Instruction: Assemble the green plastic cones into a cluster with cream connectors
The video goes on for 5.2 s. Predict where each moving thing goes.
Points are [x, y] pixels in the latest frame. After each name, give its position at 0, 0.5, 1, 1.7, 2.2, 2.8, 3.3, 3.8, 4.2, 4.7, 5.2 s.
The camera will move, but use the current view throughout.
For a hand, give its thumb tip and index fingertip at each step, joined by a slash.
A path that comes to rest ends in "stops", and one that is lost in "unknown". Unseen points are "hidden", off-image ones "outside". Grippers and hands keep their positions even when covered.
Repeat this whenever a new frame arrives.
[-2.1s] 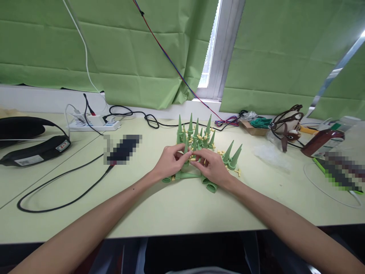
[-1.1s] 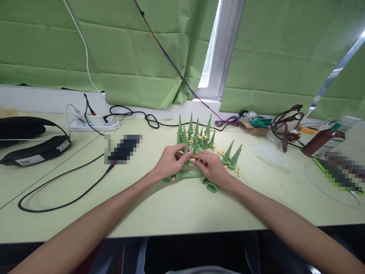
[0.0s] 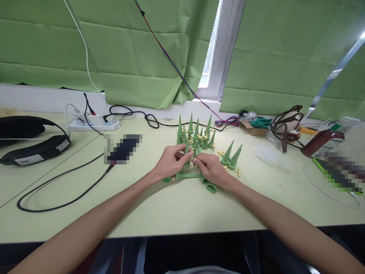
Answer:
green plastic cone: [187, 156] [185, 156] [185, 156] [188, 157] [189, 157] [192, 154] [193, 156] [194, 157] [195, 156] [198, 154] [195, 159]
cream connector: [192, 162] [191, 159] [192, 160] [193, 161] [195, 157] [198, 152] [197, 152] hidden hidden hidden hidden
left hand: [193, 154]/[189, 158] [192, 152]/[188, 157] [193, 152]/[188, 158] [194, 155]/[190, 159] [196, 158]/[195, 154] [188, 144]/[189, 143] [194, 153]/[194, 145] [197, 160]/[196, 150] [197, 164]/[197, 149] [192, 155]/[193, 149] [193, 147]/[184, 167]
right hand: [193, 159]/[199, 169] [194, 160]/[190, 159] [193, 162]/[191, 162] [194, 161]/[197, 168] [196, 157]/[201, 166] [200, 151]/[199, 156] [200, 152]/[199, 158] [201, 151]/[205, 162] [203, 152]/[209, 163] [205, 150]/[209, 163] [202, 152]/[201, 160]

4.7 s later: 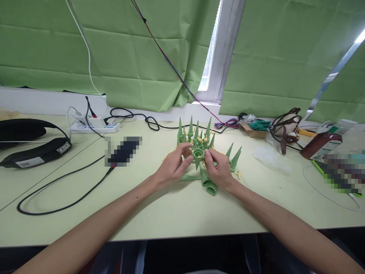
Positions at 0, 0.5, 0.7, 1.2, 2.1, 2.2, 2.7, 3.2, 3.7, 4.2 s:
left hand: [192, 157]/[193, 151] [194, 150]/[185, 169] [196, 153]/[184, 167] [198, 158]/[190, 166] [197, 160]/[193, 163] [197, 160]/[192, 163] [196, 156]/[192, 161] [197, 158]/[199, 156] [197, 162]/[200, 155] [197, 161]/[199, 156]
right hand: [206, 152]/[209, 165] [203, 154]/[202, 162] [202, 155]/[201, 161] [202, 155]/[200, 161] [200, 156]/[201, 163] [200, 156]/[201, 163] [200, 156]/[198, 159] [198, 160]/[197, 160] stops

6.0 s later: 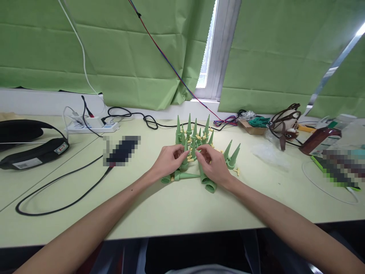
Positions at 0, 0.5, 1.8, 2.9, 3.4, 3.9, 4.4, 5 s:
cream connector: [172, 177] [172, 177] hidden [204, 148] [199, 153] [198, 154] stops
left hand: [190, 152]/[182, 159] [191, 155]/[184, 158] [176, 141]/[179, 153] [182, 144]/[180, 158] [191, 162]/[179, 163] [191, 166]/[184, 166] [190, 166]/[185, 167] [192, 162]/[189, 160]
right hand: [197, 153]/[197, 153] [196, 156]/[196, 159] [180, 177]/[179, 184] [205, 151]/[205, 152] [203, 155]/[199, 155] [198, 157]/[198, 158] [199, 156]/[198, 158] [200, 154]/[197, 156]

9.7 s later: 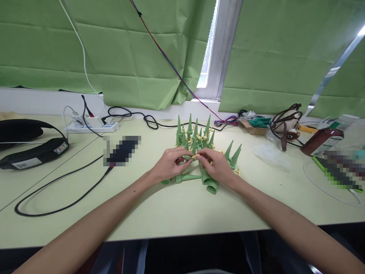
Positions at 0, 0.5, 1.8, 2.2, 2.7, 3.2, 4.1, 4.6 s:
right hand: [198, 156]/[197, 159] [198, 155]/[198, 161] [198, 154]/[208, 166] [198, 156]/[197, 158] [198, 157]/[196, 157] [198, 155]/[201, 163] [198, 157]/[197, 158] [198, 155]/[204, 165]

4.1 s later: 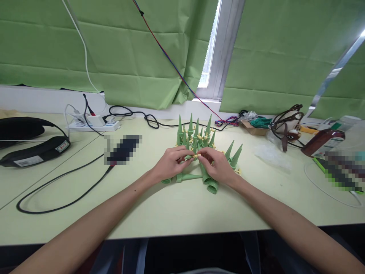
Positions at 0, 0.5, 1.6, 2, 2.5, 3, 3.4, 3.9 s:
right hand: [199, 156]/[198, 158] [198, 154]/[204, 164] [199, 154]/[205, 165] [199, 154]/[201, 161] [199, 154]/[205, 166] [199, 155]/[198, 157] [199, 154]/[202, 162] [198, 156]/[199, 160]

